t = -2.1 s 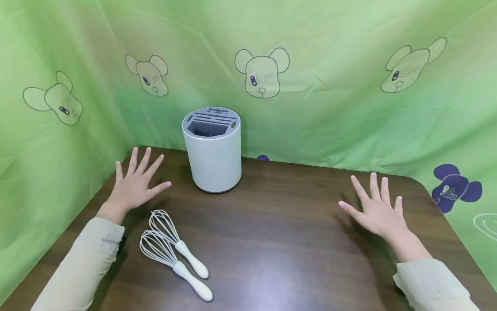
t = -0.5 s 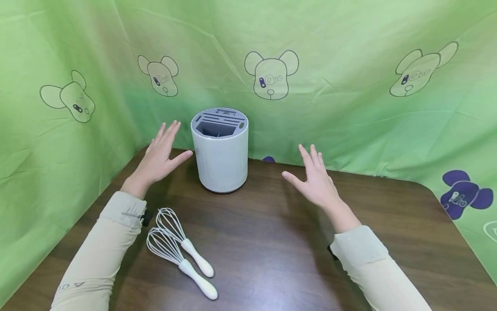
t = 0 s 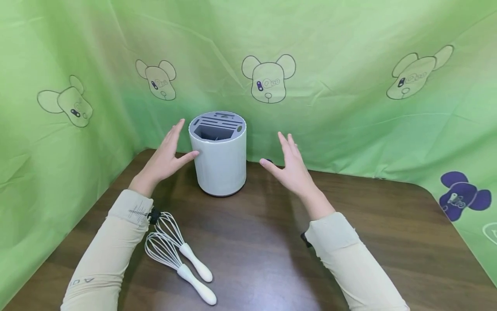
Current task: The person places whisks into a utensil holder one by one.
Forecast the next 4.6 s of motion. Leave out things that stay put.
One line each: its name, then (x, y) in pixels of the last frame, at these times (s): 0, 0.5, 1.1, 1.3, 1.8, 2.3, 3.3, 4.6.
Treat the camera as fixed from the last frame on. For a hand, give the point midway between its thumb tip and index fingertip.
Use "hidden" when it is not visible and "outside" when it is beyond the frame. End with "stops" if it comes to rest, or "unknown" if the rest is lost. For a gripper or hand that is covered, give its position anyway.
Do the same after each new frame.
white cylindrical utensil holder with gray top: (219, 154) (219, 154) (219, 155) (219, 154) (220, 154) (221, 155) (225, 158) (238, 173)
left hand: (204, 134) (208, 136) (213, 133) (213, 134) (215, 136) (216, 138) (222, 142) (232, 160)
right hand: (283, 145) (260, 141) (247, 140) (247, 141) (248, 142) (250, 142) (256, 145) (272, 165)

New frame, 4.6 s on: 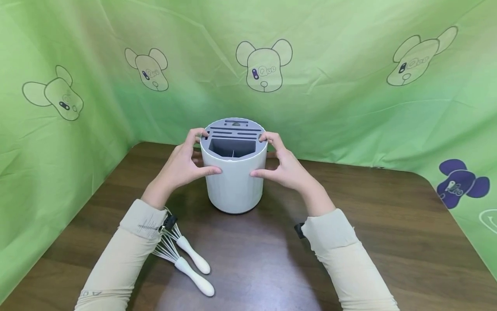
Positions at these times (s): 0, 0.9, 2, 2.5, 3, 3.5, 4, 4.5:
white cylindrical utensil holder with gray top: (234, 166) (245, 176) (256, 183) (262, 186) (268, 190) (276, 196) (282, 202) (289, 209)
left hand: (228, 153) (237, 165) (249, 175) (255, 180) (260, 185) (267, 190) (274, 197) (278, 206)
right hand: (269, 157) (283, 169) (296, 179) (304, 183) (310, 187) (320, 197) (328, 205) (336, 215)

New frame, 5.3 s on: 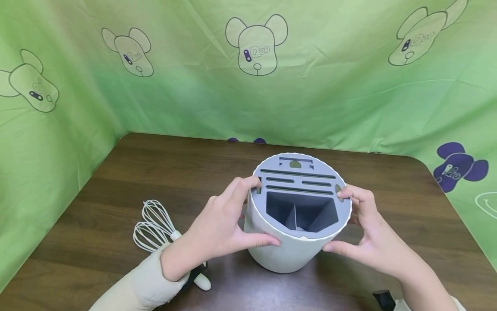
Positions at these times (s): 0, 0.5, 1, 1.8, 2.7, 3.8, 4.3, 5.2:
white balloon whisk: (156, 241) (156, 241) (156, 241) (156, 241) (156, 241) (178, 231) (175, 230) (162, 217)
white balloon whisk: (175, 233) (175, 233) (175, 233) (175, 233) (175, 233) (187, 212) (187, 212) (194, 208)
left hand: (282, 214) (283, 214) (274, 205) (249, 208) (189, 249) (196, 235) (200, 244) (180, 222)
right hand: (344, 223) (347, 220) (340, 212) unknown

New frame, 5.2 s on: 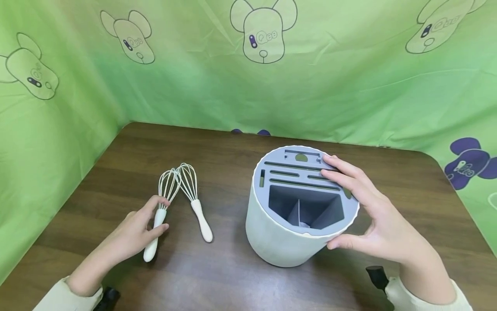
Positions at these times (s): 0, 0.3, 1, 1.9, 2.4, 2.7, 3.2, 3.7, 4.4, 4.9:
white balloon whisk: (162, 211) (155, 209) (145, 207) (151, 183) (163, 173) (173, 172) (190, 169) (205, 170) (214, 161) (231, 152)
white balloon whisk: (195, 202) (190, 204) (172, 219) stops
left hand: (182, 215) (167, 210) (162, 215) (170, 191) (183, 184) (191, 183) (207, 183) (224, 186) (237, 180) (253, 174)

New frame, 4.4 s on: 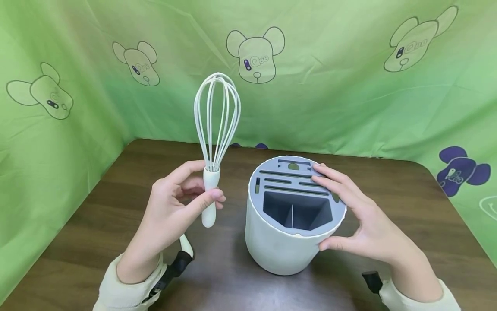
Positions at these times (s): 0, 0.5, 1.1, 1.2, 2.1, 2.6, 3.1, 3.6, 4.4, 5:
white balloon whisk: (212, 167) (226, 158) (252, 149) (258, 149) (301, 156) (313, 165) (322, 184) (323, 189) (316, 217) (321, 215)
left hand: (234, 185) (248, 179) (274, 169) (280, 170) (320, 179) (331, 187) (336, 204) (338, 207) (334, 219) (330, 218)

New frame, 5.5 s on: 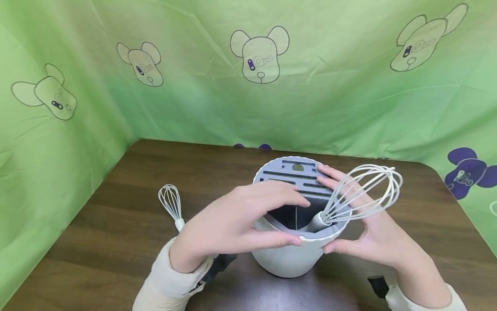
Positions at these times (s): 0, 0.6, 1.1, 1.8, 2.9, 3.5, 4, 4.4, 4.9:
left hand: (315, 223) (267, 191) (248, 191) (212, 182) (186, 206) (192, 231) (197, 234) (196, 232) (194, 227)

